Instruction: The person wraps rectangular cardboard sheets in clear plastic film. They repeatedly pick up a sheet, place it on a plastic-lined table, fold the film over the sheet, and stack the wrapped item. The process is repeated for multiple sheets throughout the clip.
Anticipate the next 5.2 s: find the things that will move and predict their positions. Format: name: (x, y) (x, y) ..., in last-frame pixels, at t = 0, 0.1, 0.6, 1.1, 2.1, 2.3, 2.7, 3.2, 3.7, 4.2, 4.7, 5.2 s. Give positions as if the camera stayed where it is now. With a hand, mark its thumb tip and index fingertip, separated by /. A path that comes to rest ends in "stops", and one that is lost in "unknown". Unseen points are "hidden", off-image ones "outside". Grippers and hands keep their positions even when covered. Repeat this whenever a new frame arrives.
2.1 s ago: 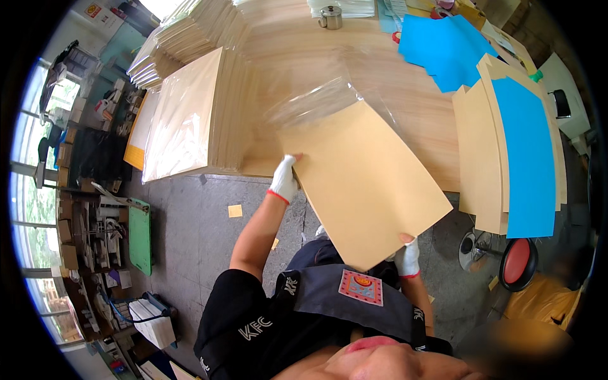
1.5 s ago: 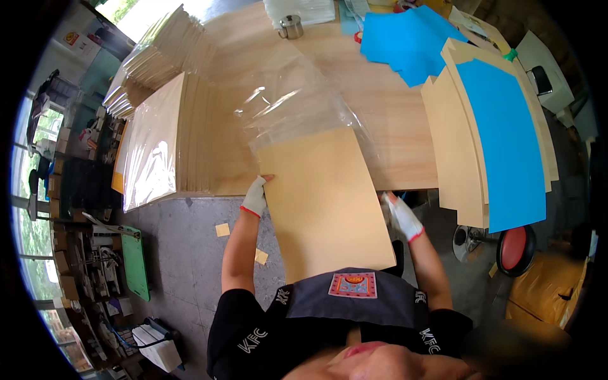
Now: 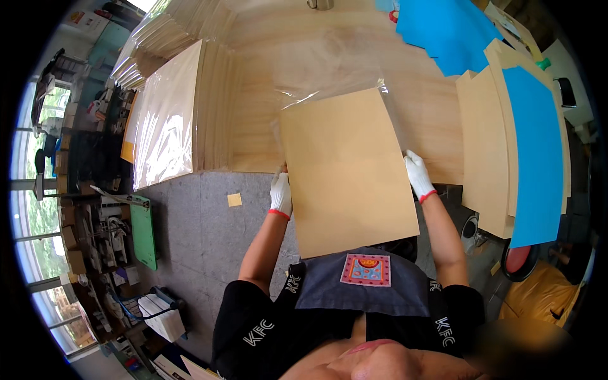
tan cardboard sheets: (348, 171) (348, 163) (345, 134) (345, 112) stops
clear plastic bag: (334, 97) (333, 89) (342, 107) (345, 112) (348, 113) (349, 114) (345, 116) (348, 114) (346, 116) (349, 116) (343, 115) (344, 112)
left hand: (285, 168)/(293, 165) (289, 161)/(296, 155) (290, 175)/(296, 170) (291, 194)/(299, 180) (299, 198)/(305, 198) (302, 198)/(309, 197) (297, 196)/(301, 198) (297, 196)/(301, 199) (297, 196)/(298, 197) (296, 196)/(301, 197) (284, 196)/(283, 195) (307, 184)/(313, 181)
right hand: (403, 157)/(402, 152) (402, 149)/(401, 145) (405, 169)/(403, 165) (391, 198)/(388, 186) (330, 192)/(332, 188) (312, 202)/(315, 198) (350, 231)/(357, 228) (305, 203)/(308, 197) (332, 213)/(333, 210) (301, 205)/(302, 197) (463, 286)/(467, 285) (408, 182)/(402, 161)

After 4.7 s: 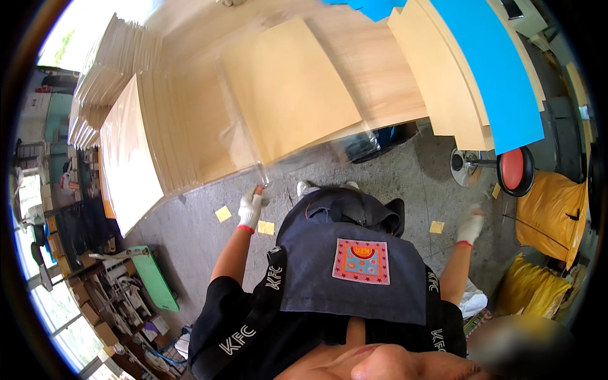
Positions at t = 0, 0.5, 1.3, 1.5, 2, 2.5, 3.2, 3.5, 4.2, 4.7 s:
tan cardboard sheets: (290, 88) (290, 88) (285, 91) (288, 88) (283, 88) (283, 87) (280, 71) (268, 63) (111, 164) (108, 148)
clear plastic bag: (290, 94) (288, 90) (283, 91) (286, 88) (280, 87) (280, 88) (278, 70) (266, 62) (109, 165) (108, 148)
left hand: (261, 190)/(261, 189) (277, 169)/(280, 164) (254, 155)/(252, 158) (251, 156)/(246, 149) (281, 152)/(263, 138) (268, 141)/(265, 136) (268, 130)/(269, 127) (249, 102)/(237, 97) (121, 218)/(116, 217) (165, 247)/(158, 258)
right hand: (470, 216)/(473, 213) (375, 134)/(361, 115) (354, 113)/(361, 113) (356, 110)/(361, 106) (327, 134)/(328, 115) (352, 98)/(363, 89) (344, 66)/(337, 64) (352, 63)/(343, 67) (150, 157)/(162, 148) (276, 101)/(270, 86)

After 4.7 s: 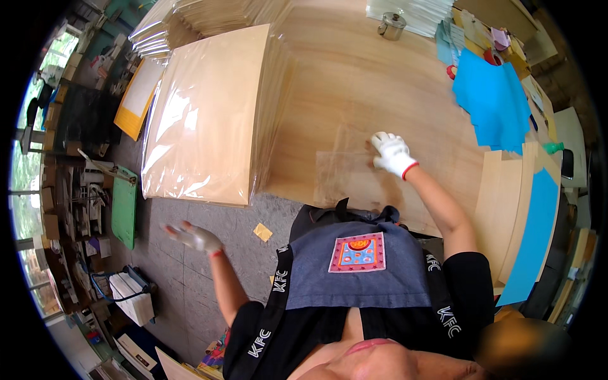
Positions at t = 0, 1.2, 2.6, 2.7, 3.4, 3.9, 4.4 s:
clear plastic bag: (371, 171) (387, 156) (394, 147) (400, 139) (391, 165) (393, 170) (410, 179)
left hand: (184, 223)/(166, 226) (307, 197)/(301, 187) (348, 212)/(352, 190) (354, 201)/(354, 175) (377, 163)/(378, 165) (366, 176)/(367, 177) (377, 167)/(380, 166)
right hand: (371, 158)/(374, 141) (370, 164)/(370, 147) (412, 113)/(412, 110) (423, 101)/(423, 99) (388, 151)/(390, 148) (389, 153)/(390, 148) (383, 180)/(389, 150)

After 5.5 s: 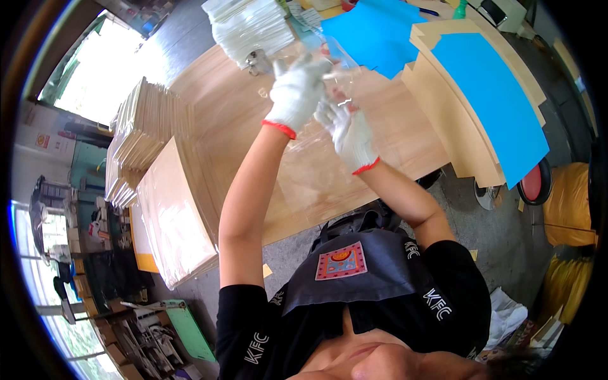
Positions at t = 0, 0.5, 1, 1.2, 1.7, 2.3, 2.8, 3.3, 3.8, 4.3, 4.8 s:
clear plastic bag: (318, 104) (316, 152) (300, 159) (285, 167) (301, 155) (322, 138) (330, 130) (324, 123) (319, 120) (302, 109) (304, 110)
blue paper sheet: (494, 100) (494, 100) (494, 100) (494, 100) (494, 100) (494, 100) (492, 81) (488, 84) (498, 91) outside (371, 25)
left hand: (313, 85)/(327, 68) (344, 171)/(348, 167) (351, 186)/(354, 176) (351, 189)/(348, 175) (336, 183)/(339, 174) (337, 182)/(334, 168) (336, 175)/(336, 166) (337, 174)/(335, 173) (337, 176)/(336, 173) (337, 180)/(338, 175) (335, 189)/(335, 181)
right hand: (348, 101)/(331, 92) (360, 195)/(351, 193) (347, 183)/(330, 163) (313, 193)/(301, 179) (324, 126)/(321, 125) (384, 96)/(387, 87) (473, 99)/(480, 97) (447, 76)/(448, 55) (467, 59)/(466, 48) outside (386, 50)/(385, 44)

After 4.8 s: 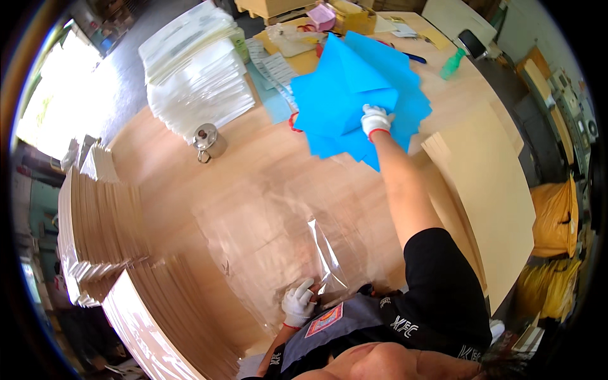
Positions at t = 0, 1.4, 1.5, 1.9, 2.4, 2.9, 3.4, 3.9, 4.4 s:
blue paper sheet: (353, 85) (338, 114) stops
tan cardboard sheets: (486, 199) (498, 194) (499, 187) (495, 192) stops
left hand: (313, 294)/(313, 288) (339, 335)/(342, 327) (343, 338)/(347, 330) (363, 338)/(368, 329) (367, 339)/(371, 329) (362, 338)/(366, 328) (362, 338)/(366, 329) unknown
right hand: (367, 117)/(365, 107) (508, 258)/(510, 247) (509, 248)/(511, 236) (495, 256)/(505, 237) (499, 253)/(506, 237) stops

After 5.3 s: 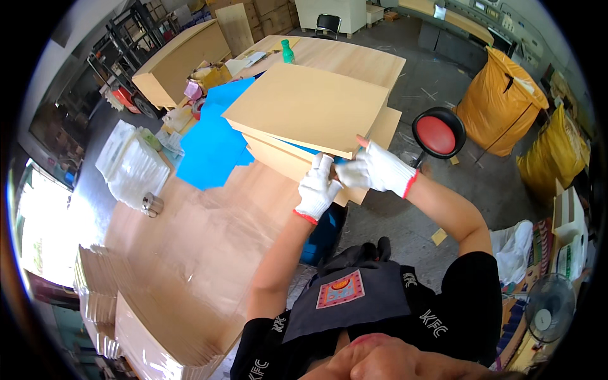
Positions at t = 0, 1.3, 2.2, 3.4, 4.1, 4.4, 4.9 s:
tan cardboard sheets: (312, 106) (337, 137) (336, 134) (330, 143) (315, 283) (309, 279) (296, 281)
left hand: (339, 178)/(332, 158) (234, 163)/(225, 155) (234, 158)/(229, 153) (233, 152)/(239, 146) (254, 317)/(253, 304) (253, 313)/(253, 305) (251, 312)/(250, 303)
right hand: (359, 137)/(349, 155) (392, 206)/(408, 197) (405, 200)/(418, 194) (411, 137)/(402, 129) (391, 260)/(383, 245) (375, 265)/(370, 257) (318, 240)/(318, 235)

